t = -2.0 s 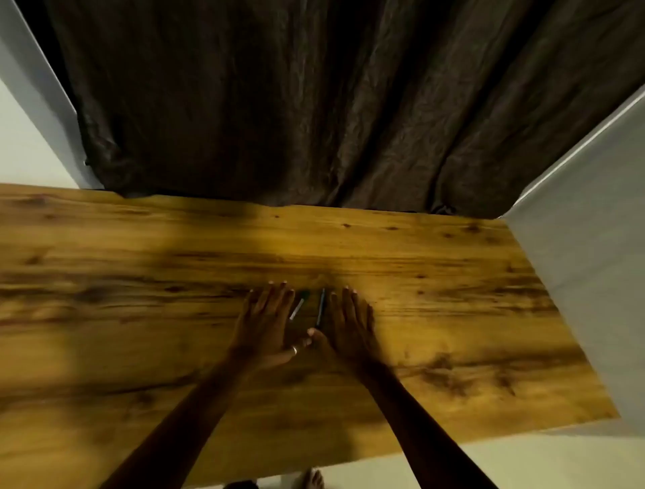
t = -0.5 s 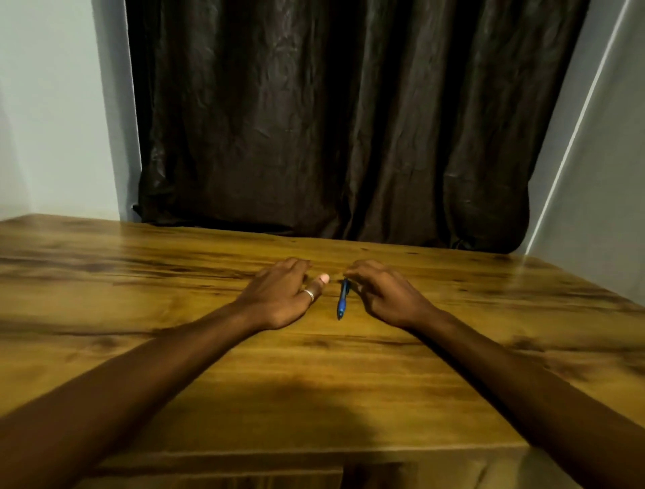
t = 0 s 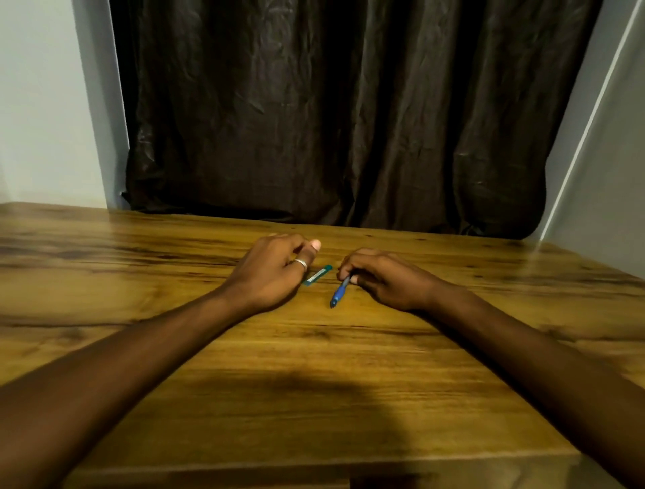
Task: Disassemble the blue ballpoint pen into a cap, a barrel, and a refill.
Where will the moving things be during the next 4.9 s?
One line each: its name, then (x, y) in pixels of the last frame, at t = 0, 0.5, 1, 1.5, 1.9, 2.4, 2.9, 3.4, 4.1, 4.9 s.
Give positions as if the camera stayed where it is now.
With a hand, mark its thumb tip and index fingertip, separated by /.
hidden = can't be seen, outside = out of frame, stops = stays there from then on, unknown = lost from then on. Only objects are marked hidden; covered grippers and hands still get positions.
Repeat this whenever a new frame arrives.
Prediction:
blue mechanical pencil: (344, 286) (338, 257) (325, 260) (324, 251) (327, 257) (310, 244) (311, 246) (314, 247) (322, 256) (312, 249)
small translucent pencil end cap: hidden hidden hidden (357, 251) (365, 255) (361, 263) (358, 269) (355, 276) stops
tiny white eraser plug: hidden hidden hidden hidden hidden (344, 242) (344, 245) (347, 246) (360, 255) (361, 283)
left hand: (319, 241)/(313, 258) (311, 231)/(295, 263) (324, 266)/(326, 246) (312, 255)/(316, 246) (312, 257)/(314, 249) (299, 248)/(301, 239) (300, 248)/(301, 239) (302, 250)/(305, 241) (309, 256)/(313, 249) (301, 250)/(304, 244)
right hand: (354, 279)/(341, 278) (356, 264)/(348, 258) (345, 264)/(338, 257) (361, 254)/(353, 249) (369, 254)/(363, 253) (364, 269)/(354, 265) (363, 271)/(348, 263) (368, 255)/(361, 247) (364, 251)/(360, 253) (366, 278)/(361, 282)

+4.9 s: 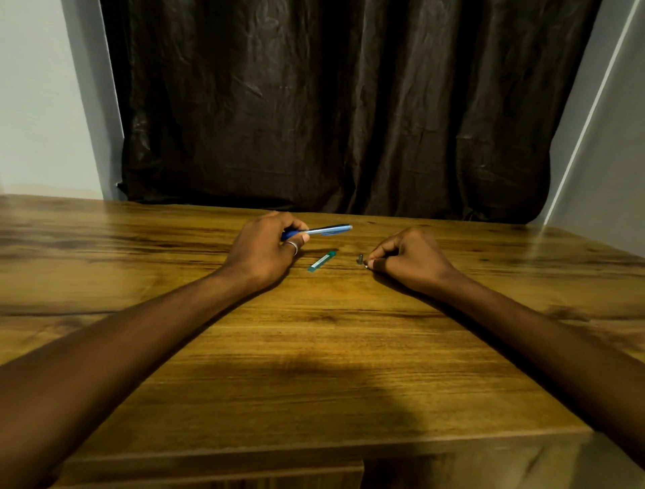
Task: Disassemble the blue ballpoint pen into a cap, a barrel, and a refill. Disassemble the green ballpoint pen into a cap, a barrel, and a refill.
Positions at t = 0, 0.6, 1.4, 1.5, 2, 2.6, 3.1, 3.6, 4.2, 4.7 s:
blue mechanical pencil: (315, 232) (318, 229) (290, 220) (291, 220) (289, 219) (293, 219) (291, 219) (288, 219) (273, 209) (272, 209)
green and white lead tube: (321, 261) (321, 261) (321, 261) (320, 261) (310, 257) (302, 234) (310, 233) (308, 234) (288, 224) (287, 222)
small green tube cap: (334, 252) (334, 252) hidden hidden hidden hidden (325, 230) (324, 229) (329, 246) (325, 251)
left hand: (304, 233)/(307, 226) (306, 231)/(310, 224) (293, 224)/(294, 216) (293, 224)/(294, 216) (299, 222)/(294, 209) (303, 236)/(299, 206) (307, 235)/(302, 208) (303, 231)/(298, 212) (282, 218)/(271, 196) (280, 218)/(269, 196)
right hand: (371, 261)/(366, 264) (351, 224)/(342, 217) (335, 248)/(323, 243) (334, 255)/(320, 250) (323, 252)/(318, 252) (323, 231)/(317, 227) (329, 227)/(325, 220) (326, 231)/(321, 220) (323, 251)/(317, 227) (318, 261)/(311, 239)

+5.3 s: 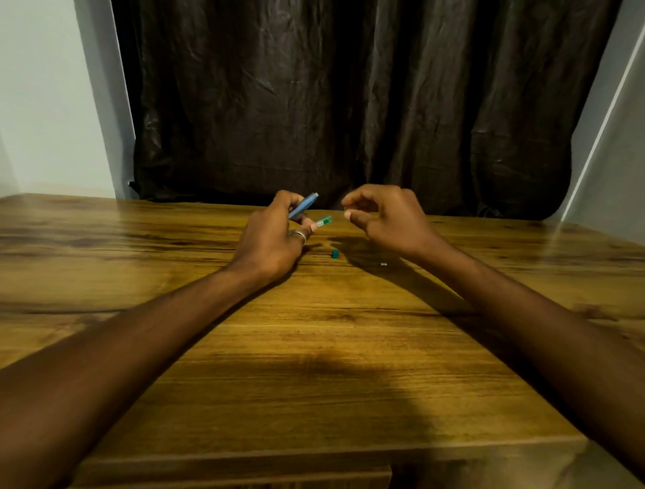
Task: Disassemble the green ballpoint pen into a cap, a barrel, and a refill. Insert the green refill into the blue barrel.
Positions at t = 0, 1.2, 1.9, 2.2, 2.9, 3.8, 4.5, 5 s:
blue mechanical pencil: (298, 209) (278, 194) (271, 195) (269, 195) (288, 210) (289, 242) (318, 224) (309, 221)
green and white lead tube: (319, 224) (307, 204) (303, 209) (302, 208) (325, 224) (311, 258) (305, 259) (305, 259)
left hand: (313, 222)/(306, 198) (306, 199)/(286, 179) (301, 202)/(289, 186) (299, 199)/(287, 186) (314, 224)/(311, 208) (308, 250)/(305, 250) (318, 220)/(337, 208) (307, 211)/(325, 206)
right hand: (348, 212)/(343, 201) (332, 221)/(329, 209) (322, 235)/(319, 223) (321, 234)/(321, 223) (348, 214)/(347, 204) (371, 208)/(372, 196) (372, 199)/(371, 185) (365, 193)/(363, 178)

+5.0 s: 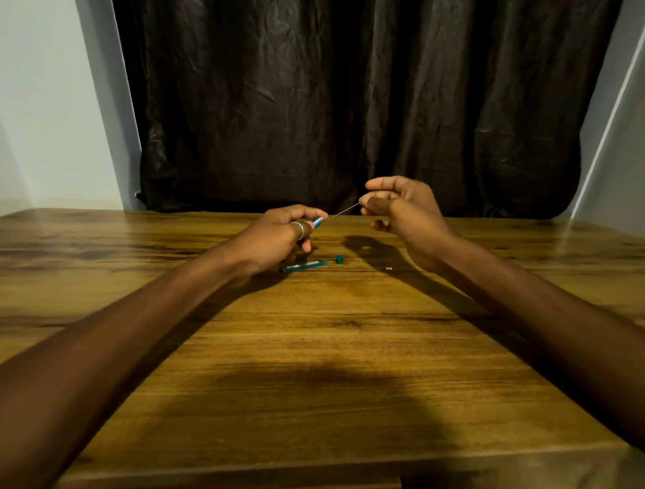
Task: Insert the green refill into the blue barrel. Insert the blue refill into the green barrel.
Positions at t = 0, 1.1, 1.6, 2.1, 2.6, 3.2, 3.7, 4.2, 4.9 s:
blue mechanical pencil: (312, 227) (322, 234) (305, 231) (294, 248) (296, 247) (294, 220) (297, 223) (304, 228) (304, 251)
green and white lead tube: (305, 266) (305, 266) (305, 266) (315, 264) (317, 265) (324, 229) (324, 236) (324, 235) (325, 263)
small green tube cap: (340, 259) (340, 259) (340, 259) hidden hidden (339, 220) (337, 231) (338, 233) (337, 263)
thin pencil lead: (346, 210) (335, 224) hidden hidden hidden hidden hidden hidden hidden
left hand: (310, 218)/(328, 211) (319, 226)/(330, 221) (322, 228)/(321, 226) (315, 260)/(303, 265) (314, 261)/(311, 260) (317, 232)/(320, 227) (315, 236)/(321, 231) (323, 237)/(322, 230) (321, 259)/(317, 255)
right hand: (367, 198)/(365, 182) (341, 220)/(340, 206) (348, 217)/(344, 213) (339, 257)/(327, 253) (343, 244)/(337, 244) (345, 224)/(341, 212) (341, 233)/(340, 218) (344, 231)/(343, 218) (373, 222)/(369, 224)

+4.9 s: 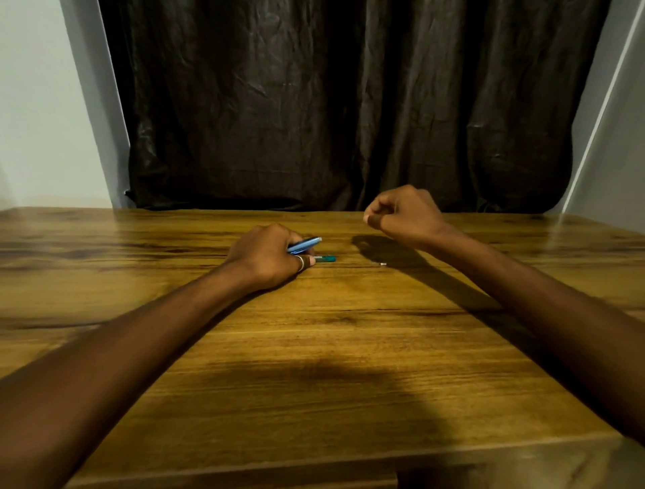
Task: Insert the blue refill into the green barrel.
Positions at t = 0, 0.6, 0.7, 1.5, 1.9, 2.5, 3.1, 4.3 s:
blue mechanical pencil: (297, 247) (304, 237) (304, 237) (326, 231) (329, 233) (329, 239) (324, 239) (324, 236)
small translucent pencil end cap: hidden (373, 258) (373, 258) hidden hidden hidden hidden (342, 229)
tiny white eraser plug: (383, 264) (383, 264) (383, 264) (354, 222) (343, 227) (340, 231) stops
left hand: (315, 256)/(311, 251) (325, 245)/(315, 228) (325, 245)/(315, 227) (322, 226)/(333, 227) (324, 228)/(335, 230) (324, 234)/(333, 235) (319, 233)/(328, 234) (319, 231)/(329, 231)
right hand: (366, 218)/(363, 220) (393, 263)/(390, 261) (389, 267)/(387, 263) (359, 227)/(355, 219) (349, 230)/(343, 221) (349, 237)/(344, 220) (366, 237)/(363, 234) (347, 233)/(344, 227)

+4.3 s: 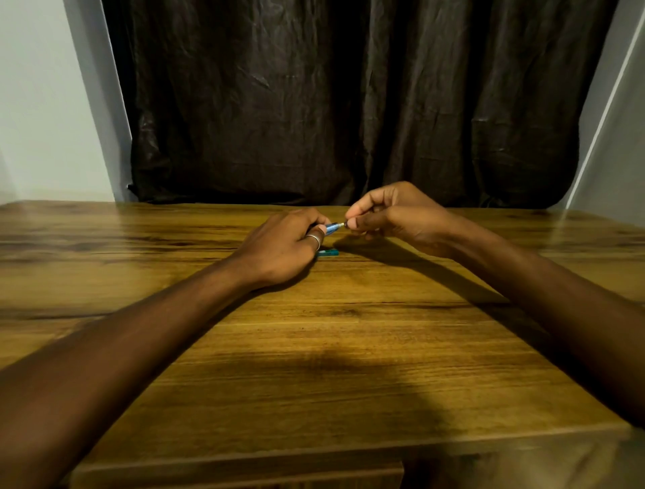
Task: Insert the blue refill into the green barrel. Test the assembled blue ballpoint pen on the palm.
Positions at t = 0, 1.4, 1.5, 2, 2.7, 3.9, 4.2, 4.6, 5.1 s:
blue mechanical pencil: (329, 230) (331, 232) (331, 231) (333, 230) (351, 207) (381, 213) stops
small translucent pencil end cap: (347, 223) hidden hidden hidden (375, 173) hidden hidden hidden hidden
left hand: (323, 224)/(333, 225) (326, 228)/(337, 228) (325, 228)/(337, 228) (327, 226)/(338, 224) (339, 229)/(346, 236) (347, 188)/(384, 258) stops
right hand: (351, 227)/(349, 220) (349, 229)/(343, 219) (347, 230)/(343, 219) (347, 228)/(342, 218) (368, 181)/(363, 174) (392, 156)/(373, 175) stops

